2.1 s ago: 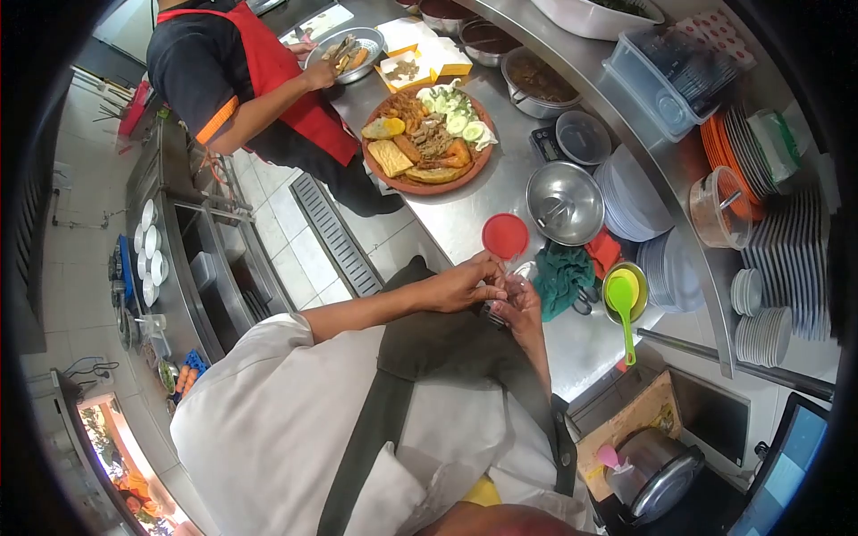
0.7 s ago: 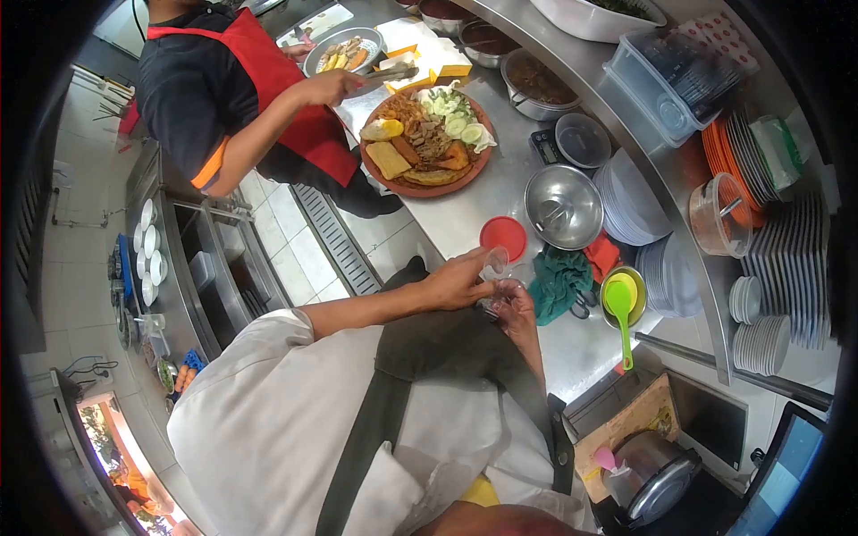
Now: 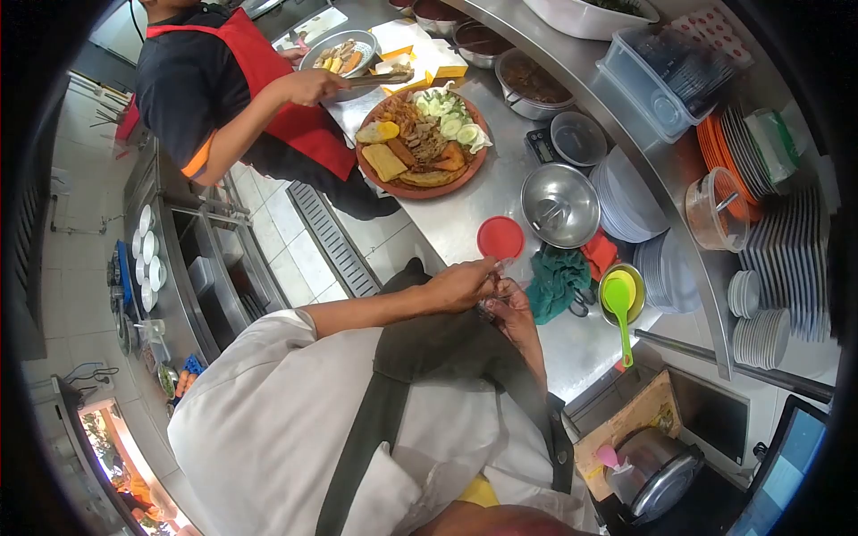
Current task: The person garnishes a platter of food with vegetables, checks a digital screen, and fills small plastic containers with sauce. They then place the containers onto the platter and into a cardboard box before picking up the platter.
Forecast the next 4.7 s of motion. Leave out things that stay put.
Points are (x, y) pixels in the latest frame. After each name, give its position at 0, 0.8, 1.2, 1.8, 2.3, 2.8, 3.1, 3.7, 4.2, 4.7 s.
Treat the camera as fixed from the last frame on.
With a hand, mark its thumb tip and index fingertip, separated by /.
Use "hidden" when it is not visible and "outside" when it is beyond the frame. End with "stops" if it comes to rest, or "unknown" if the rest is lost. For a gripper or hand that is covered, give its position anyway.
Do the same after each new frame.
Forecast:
clear plastic sauce cup with hinged lid: (505, 273) (498, 283) (487, 236) (481, 262) (499, 236) (492, 203) (423, 177) (388, 149) (399, 121) (390, 122)
clear plastic sauce cup with hinged lid: (491, 307) (486, 307) (484, 315) (501, 300) (514, 289) (510, 291) (510, 291) hidden hidden hidden
left hand: (491, 282)/(494, 270) (500, 276)/(509, 263) (494, 247)/(497, 236) (479, 272)/(482, 256) (489, 240)/(493, 226) (476, 191)/(474, 160) (423, 165)/(435, 163) (390, 148)/(399, 147) (391, 105)/(410, 121) (391, 115)/(408, 118)
right hand: (488, 305)/(490, 285) (502, 292)/(496, 296) (518, 310)/(511, 313) (509, 318)/(504, 310) (529, 301)/(528, 276) (502, 198)/(500, 187) (483, 150)/(484, 145) (517, 143)/(551, 154) (496, 81)/(503, 88) (428, 13)/(431, 17)

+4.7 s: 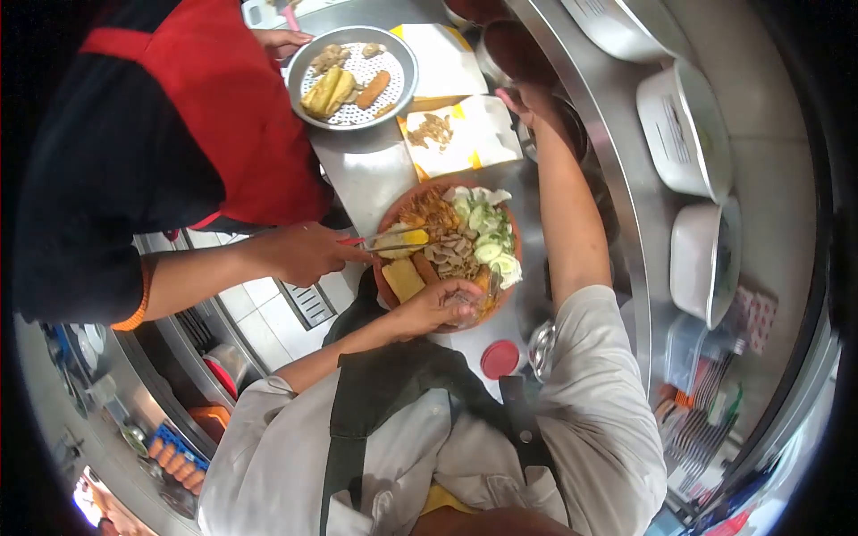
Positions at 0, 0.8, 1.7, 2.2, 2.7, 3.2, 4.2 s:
clear plastic sauce cup with hinged lid: (460, 303) (495, 79) (494, 38) (517, 39) (518, 49) (516, 54) (510, 50)
metal sauce ladle: (532, 87) (543, 83) (551, 89) (553, 83) (551, 86) (553, 90) (550, 75)
left hand: (470, 308)/(478, 296) (500, 76)/(490, 68) (496, 38)/(494, 38) (517, 32)/(519, 35) (510, 32)/(521, 34) (506, 35)/(517, 40) (500, 37)/(516, 40)
right hand: (515, 72)/(512, 75) (552, 100)/(548, 100) (568, 104)/(560, 102) (582, 102)/(579, 93) (567, 106)/(566, 89) (571, 113)/(570, 101) (565, 98)/(564, 88)

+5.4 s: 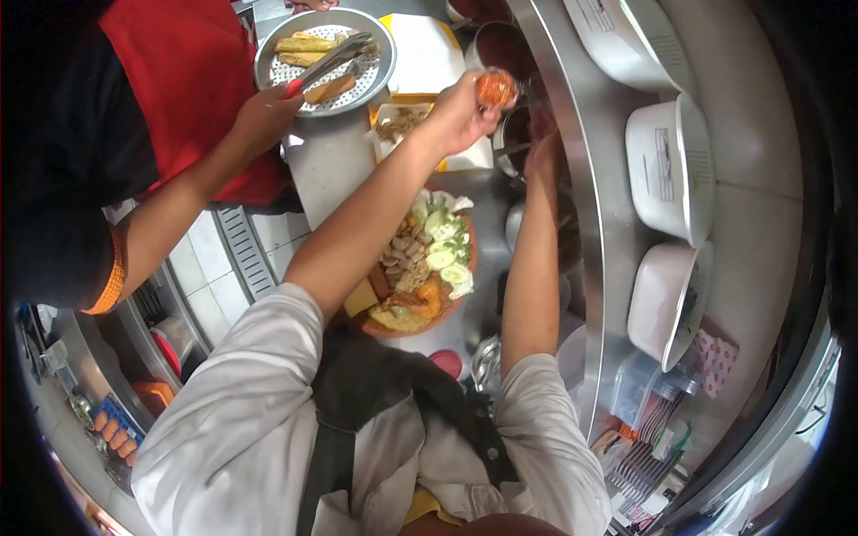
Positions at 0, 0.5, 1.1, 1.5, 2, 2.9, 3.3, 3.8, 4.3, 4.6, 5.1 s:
clear plastic sauce cup with hinged lid: (495, 90) (439, 363) (410, 372) stops
left hand: (481, 73)/(500, 85) (444, 347)/(438, 349) (404, 371)/(407, 361) (405, 375)/(408, 361) (409, 376)/(405, 368) (409, 362)/(408, 353) (410, 367)/(411, 360) stops
right hand: (555, 112)/(541, 101) (446, 367)/(456, 350) (420, 376)/(422, 369) (418, 371)/(422, 365) (405, 373)/(412, 367) (418, 369)/(423, 359) (414, 373)/(420, 360) (410, 379)/(423, 365) (408, 366)/(417, 360) stops

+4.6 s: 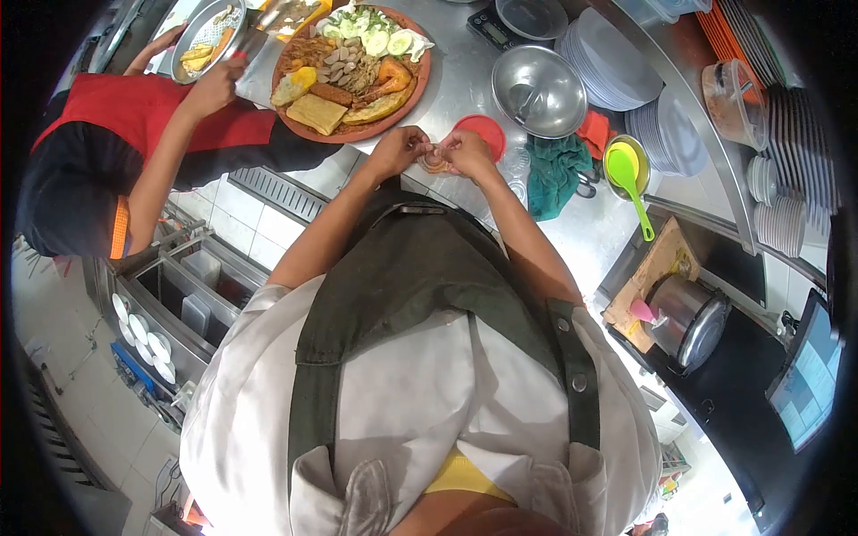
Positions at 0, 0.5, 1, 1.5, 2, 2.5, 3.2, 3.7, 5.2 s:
clear plastic sauce cup with hinged lid: (434, 159) (432, 157) (430, 157) (429, 158) (429, 159) (433, 150) (440, 142) (529, 169) outside
green cleaning cloth: (558, 174) (558, 174) (558, 174) (558, 174) (558, 174) (558, 174) (560, 163) (564, 176) (475, 134)
left hand: (430, 148)/(423, 145) (429, 146)/(422, 144) (432, 157)/(423, 148) (431, 154)/(422, 150) (430, 159)/(422, 151) (427, 144)/(420, 142) (437, 127)/(449, 131) (540, 158)/(536, 164) (287, 166)/(292, 157)
right hand: (436, 155)/(444, 150) (435, 160)/(442, 150) (435, 158)/(443, 151) (436, 153)/(443, 151) (434, 154)/(437, 148) (445, 147)/(442, 144) (544, 182)/(557, 163) (561, 202)/(578, 183) outside

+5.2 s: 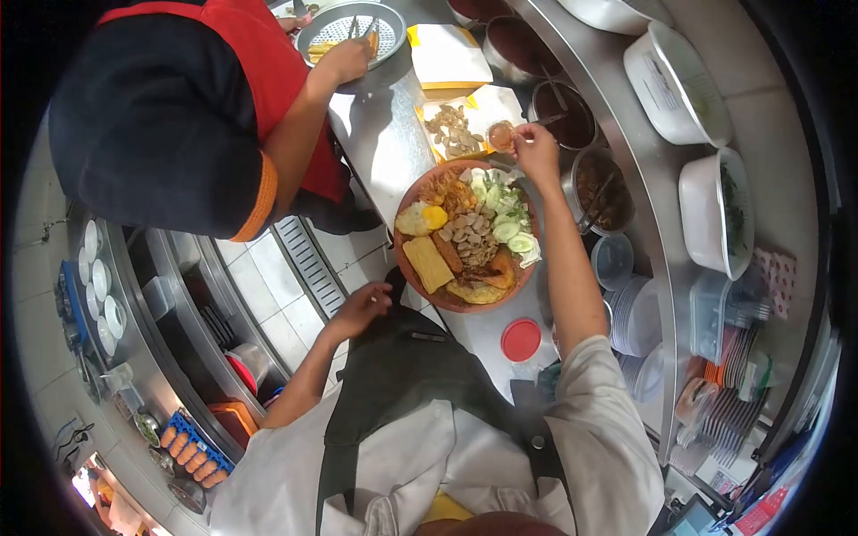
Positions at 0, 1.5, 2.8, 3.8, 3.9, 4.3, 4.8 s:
clear plastic sauce cup with hinged lid: (503, 135) (482, 121) (444, 127) (452, 136) stops
left hand: (386, 302)/(389, 291) (464, 158)/(456, 152) (445, 149)/(436, 143) (443, 147)/(441, 145) (443, 150)/(444, 143) (446, 170)/(440, 147) (531, 256)/(538, 242)
right hand: (516, 136)/(515, 132) (490, 117)/(487, 110) (455, 124)/(452, 128) (463, 136)/(460, 129) (461, 139)/(458, 131) (497, 290)/(498, 283) (540, 382)/(553, 377)

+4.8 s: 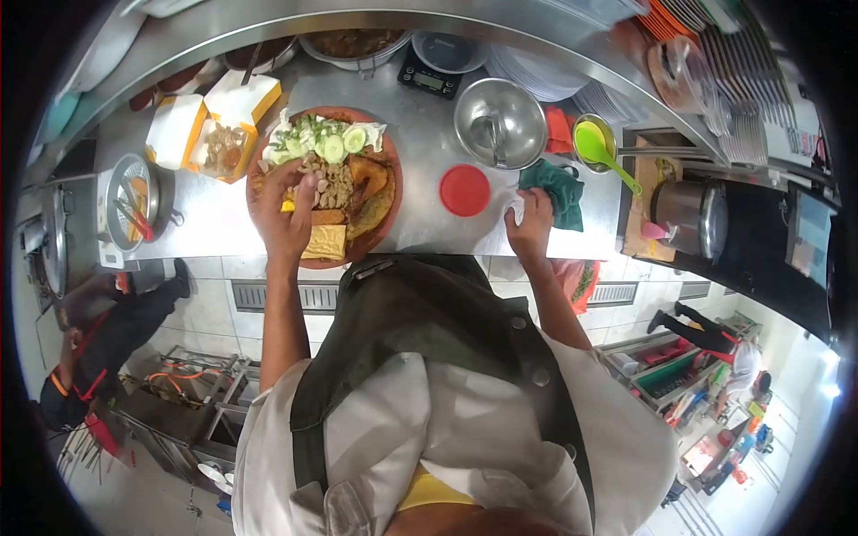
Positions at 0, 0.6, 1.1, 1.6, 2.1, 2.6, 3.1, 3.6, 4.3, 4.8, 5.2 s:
clear plastic sauce cup with hinged lid: (515, 208) (437, 231) (227, 233) (161, 208) (141, 167) (153, 81) hidden hidden (167, 68) (177, 58) (154, 85)
metal sauce ladle: hidden hidden hidden hidden (191, 59) (204, 44) (184, 50) (165, 63) (191, 54) (157, 72) (184, 49)
left hand: (310, 177)/(300, 164) (423, 198)/(461, 211) (207, 230)/(223, 220) (145, 213)/(163, 200) (129, 166)/(141, 149) (148, 76)/(152, 71) (186, 57)/(187, 55) (178, 44)/(188, 39) (164, 65)/(168, 63) (169, 56)/(176, 42) (140, 78)/(149, 69)
right hand: (512, 210)/(518, 193) (449, 262)/(454, 245) (239, 120)/(240, 109) (207, 42)/(210, 31) (200, 56)/(201, 58) (211, 44)/(215, 44) (189, 41)/(188, 35) (176, 65)/(175, 57) (202, 53)/(203, 52) (163, 71)/(167, 61) (191, 50)/(193, 42)

